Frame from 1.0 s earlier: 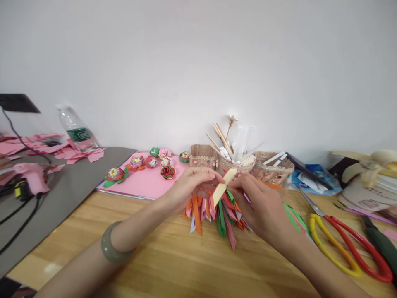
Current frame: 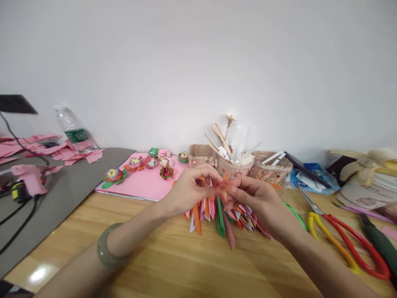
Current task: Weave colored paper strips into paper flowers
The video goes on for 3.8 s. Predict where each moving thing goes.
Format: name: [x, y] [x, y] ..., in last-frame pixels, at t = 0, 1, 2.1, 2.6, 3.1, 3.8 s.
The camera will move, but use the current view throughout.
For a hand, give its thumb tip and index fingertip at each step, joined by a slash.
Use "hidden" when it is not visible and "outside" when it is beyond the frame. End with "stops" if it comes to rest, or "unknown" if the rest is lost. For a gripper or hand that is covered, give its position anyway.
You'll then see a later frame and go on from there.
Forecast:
left hand: [222, 188]/[224, 185] [222, 184]/[224, 182] [219, 180]/[229, 180] [220, 185]/[226, 192] [222, 186]/[222, 186] [219, 186]/[222, 190]

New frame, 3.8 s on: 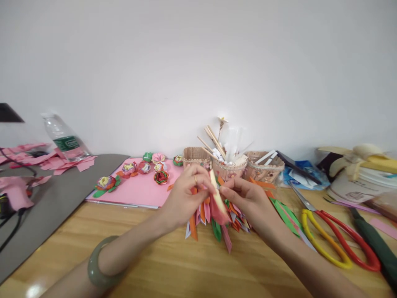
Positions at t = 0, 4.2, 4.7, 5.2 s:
yellow folded paper strip bundle (paper flower): [217, 195] [233, 212] [228, 203] [225, 208]
left hand: [211, 188]/[215, 193] [240, 217]/[236, 205] [231, 204]/[232, 192] [230, 204]/[230, 201]

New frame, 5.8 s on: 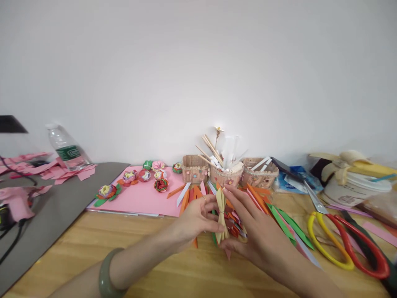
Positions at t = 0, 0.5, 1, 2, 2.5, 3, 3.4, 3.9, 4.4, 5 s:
yellow folded paper strip bundle (paper flower): [221, 214] [222, 214] [225, 220] [223, 224] [224, 227] [225, 224] [224, 224] [224, 226] [226, 226] [221, 233]
left hand: [231, 233]/[229, 199] [231, 229]/[228, 195] [232, 240]/[228, 193] [224, 241]/[227, 195] [226, 243]/[227, 197] [237, 265]/[226, 194] [214, 235]/[227, 208] [218, 227]/[224, 226] [213, 223]/[222, 227] [218, 226]/[214, 233]
right hand: [227, 235]/[222, 190] [238, 227]/[228, 201] [234, 224]/[226, 224] [228, 225]/[224, 227] [231, 228]/[230, 238] [232, 229]/[227, 230] [232, 224]/[228, 231] [232, 226]/[226, 231] [233, 226]/[229, 235] [228, 230]/[231, 245]

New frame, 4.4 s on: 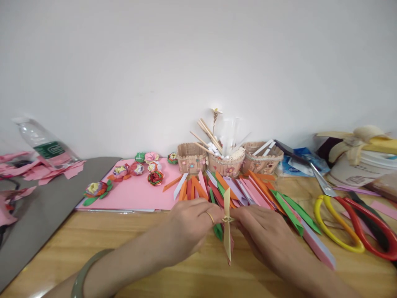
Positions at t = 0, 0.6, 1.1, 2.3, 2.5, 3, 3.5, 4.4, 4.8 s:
yellow folded paper strip bundle (paper flower): [228, 220] [223, 228] [225, 218] [224, 206] [227, 208] [224, 203] [222, 225] [225, 218] [225, 221]
left hand: [212, 218]/[224, 222] [219, 220]/[215, 228] [217, 218]/[218, 220] [215, 205]/[218, 197] [212, 204]/[217, 204] [217, 201]/[219, 186] [227, 215]/[230, 210] [226, 219]/[232, 216] [224, 219]/[232, 222]
right hand: [237, 221]/[231, 229] [231, 225]/[234, 239] [236, 219]/[229, 225] [239, 210]/[229, 205] [243, 211]/[235, 209] [240, 203]/[228, 199] [237, 209]/[226, 207] [244, 220]/[238, 211] [244, 222]/[240, 222]

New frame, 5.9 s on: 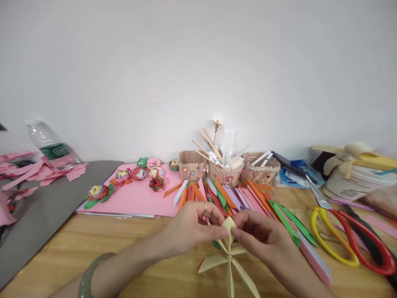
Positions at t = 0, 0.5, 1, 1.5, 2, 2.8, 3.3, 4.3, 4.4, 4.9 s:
yellow folded paper strip bundle (paper flower): [229, 253] [226, 266] [227, 248] [226, 244] [225, 238] [228, 215] [229, 221] [232, 233] stops
left hand: [231, 234]/[225, 229] [225, 243]/[225, 242] [221, 227]/[225, 226] [225, 227]/[222, 227] [221, 219]/[226, 219] [221, 226]/[227, 226] [215, 213]/[221, 223] [216, 221]/[223, 227] [219, 223]/[225, 228] [226, 231]/[230, 223]
right hand: [229, 228]/[233, 235] [227, 236]/[230, 247] [236, 227]/[230, 229] [229, 227]/[228, 236] [236, 228]/[230, 233] [237, 233]/[234, 236] [241, 217]/[246, 235] [252, 207]/[244, 206] [239, 216]/[232, 216] [241, 231]/[237, 229]

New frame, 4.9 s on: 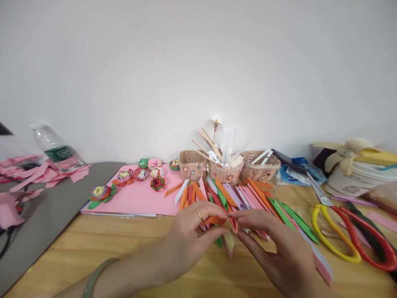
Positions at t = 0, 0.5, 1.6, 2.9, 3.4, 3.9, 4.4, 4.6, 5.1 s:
yellow folded paper strip bundle (paper flower): [230, 229] [230, 232] [229, 254] [225, 243] [226, 238] [228, 238] [220, 236] stops
left hand: [226, 228]/[229, 221] [228, 230]/[234, 229] [232, 249]/[225, 236] [223, 229]/[226, 235] [218, 225]/[221, 232] [225, 232]/[229, 233] [228, 222]/[227, 224] [227, 217]/[224, 222] [220, 207]/[217, 211]
right hand: [239, 228]/[236, 226] [242, 234]/[233, 235] [229, 235]/[243, 244] [235, 231]/[230, 236] [235, 230]/[235, 240] [239, 236]/[237, 247] [239, 234]/[228, 233] [251, 254]/[228, 239] [247, 263]/[230, 247]

